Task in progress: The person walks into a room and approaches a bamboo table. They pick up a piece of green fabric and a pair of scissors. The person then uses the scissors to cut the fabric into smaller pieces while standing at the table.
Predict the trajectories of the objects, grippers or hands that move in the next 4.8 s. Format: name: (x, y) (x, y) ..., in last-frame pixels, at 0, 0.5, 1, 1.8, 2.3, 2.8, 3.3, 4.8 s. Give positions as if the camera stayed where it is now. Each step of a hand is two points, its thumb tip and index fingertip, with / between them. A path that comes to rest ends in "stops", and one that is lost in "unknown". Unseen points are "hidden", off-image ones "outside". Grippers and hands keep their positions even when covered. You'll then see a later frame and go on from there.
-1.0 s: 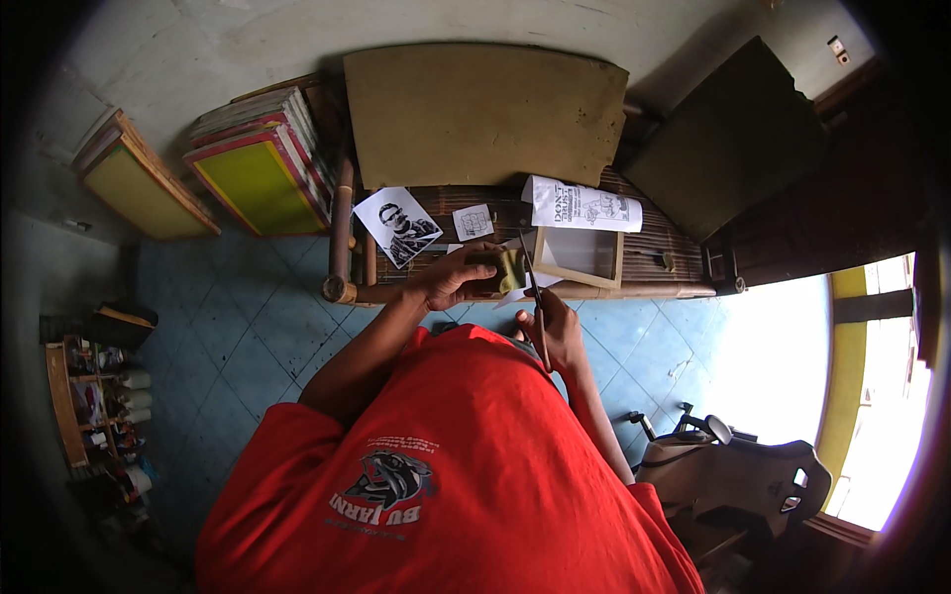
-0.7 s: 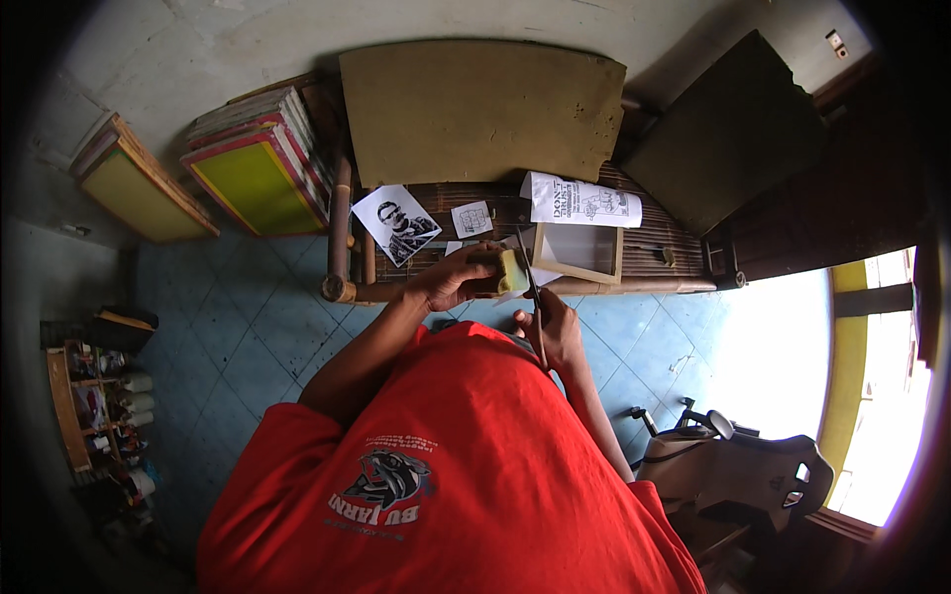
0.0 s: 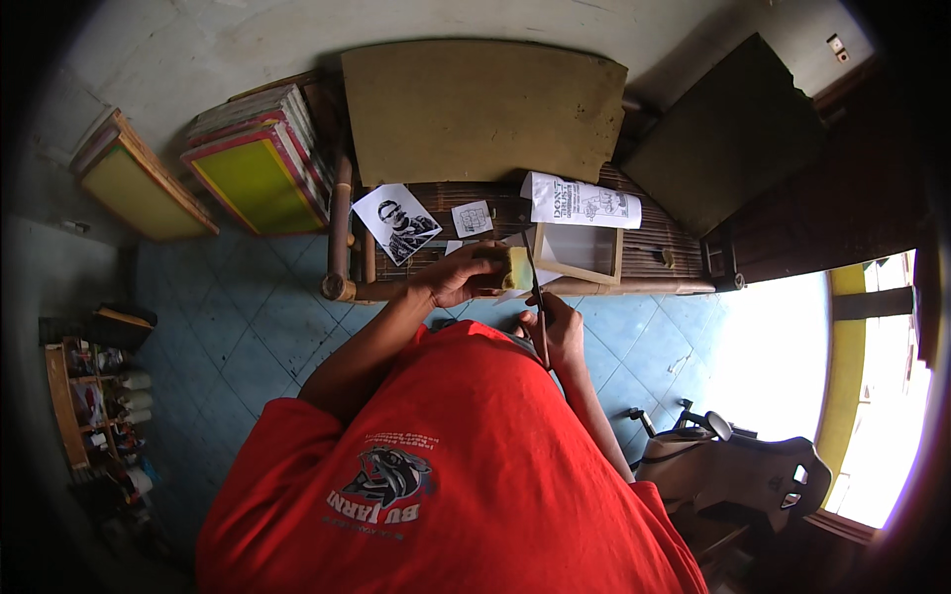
olive-green foam fabric piece: (516, 269) (517, 284) (517, 282) (504, 280) (511, 288) (507, 273) (486, 259) hidden
large metal scissors: (538, 296) (541, 299) (540, 302) (548, 273) (550, 275) (555, 275) (552, 280) (497, 255)
left hand: (496, 262)/(510, 252) (503, 278)/(513, 268) (501, 273)/(512, 264) (493, 250)/(513, 271) (494, 272)/(510, 273) (505, 275)/(499, 261) (485, 277)/(465, 226) (479, 389)/(464, 390)
right hand: (518, 311)/(530, 305) (517, 320)/(533, 302) (516, 321)/(534, 308) (527, 286)/(529, 271) (538, 275)/(524, 289) (539, 281)/(534, 275) (540, 284)/(533, 285) (502, 266)/(500, 255)

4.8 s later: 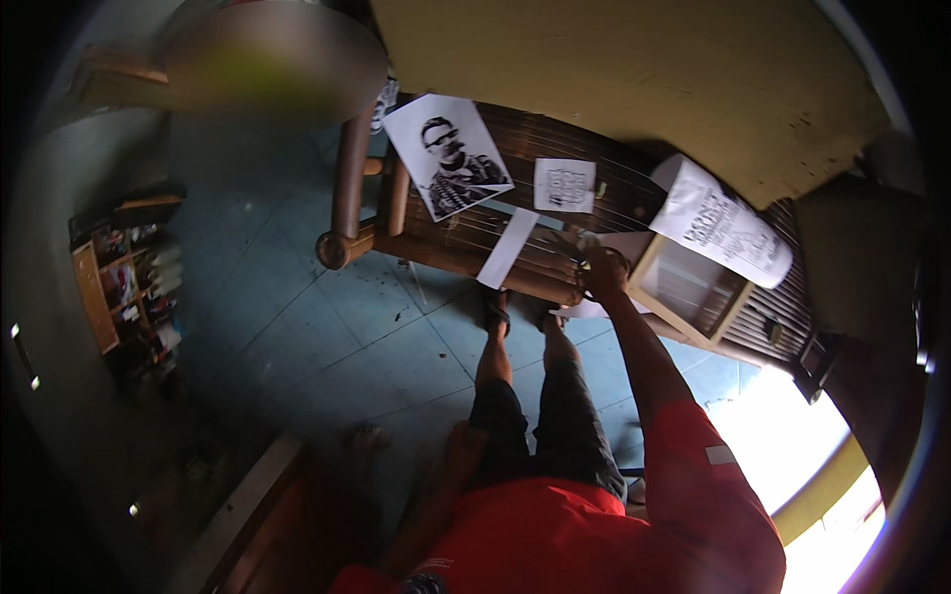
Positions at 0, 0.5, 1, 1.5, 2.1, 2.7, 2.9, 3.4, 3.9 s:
olive-green foam fabric piece: hidden (437, 441) (299, 398) (256, 338) (235, 293) (221, 300) (188, 298) (181, 302) (152, 257)
crumpled white printed scrap: (383, 101) (383, 101) (383, 101) (383, 101) (385, 126) (217, 221) (192, 224) (160, 158) (103, 172)
left hand: (483, 437)/(469, 423) (439, 443)/(427, 434) (297, 397)/(294, 392) (257, 338)/(255, 332) (236, 296)/(234, 288) (217, 295)/(223, 297) (182, 296)/(189, 298) (177, 298)/(182, 302) (150, 252)/(154, 255)
right hand: (582, 271)/(586, 252) (580, 256)/(587, 233) (506, 314)/(523, 298) (300, 234)/(308, 210) (386, 139)/(406, 128) (251, 239)/(254, 233) (217, 214)/(216, 212) (164, 147)/(164, 144) (104, 160)/(106, 159)

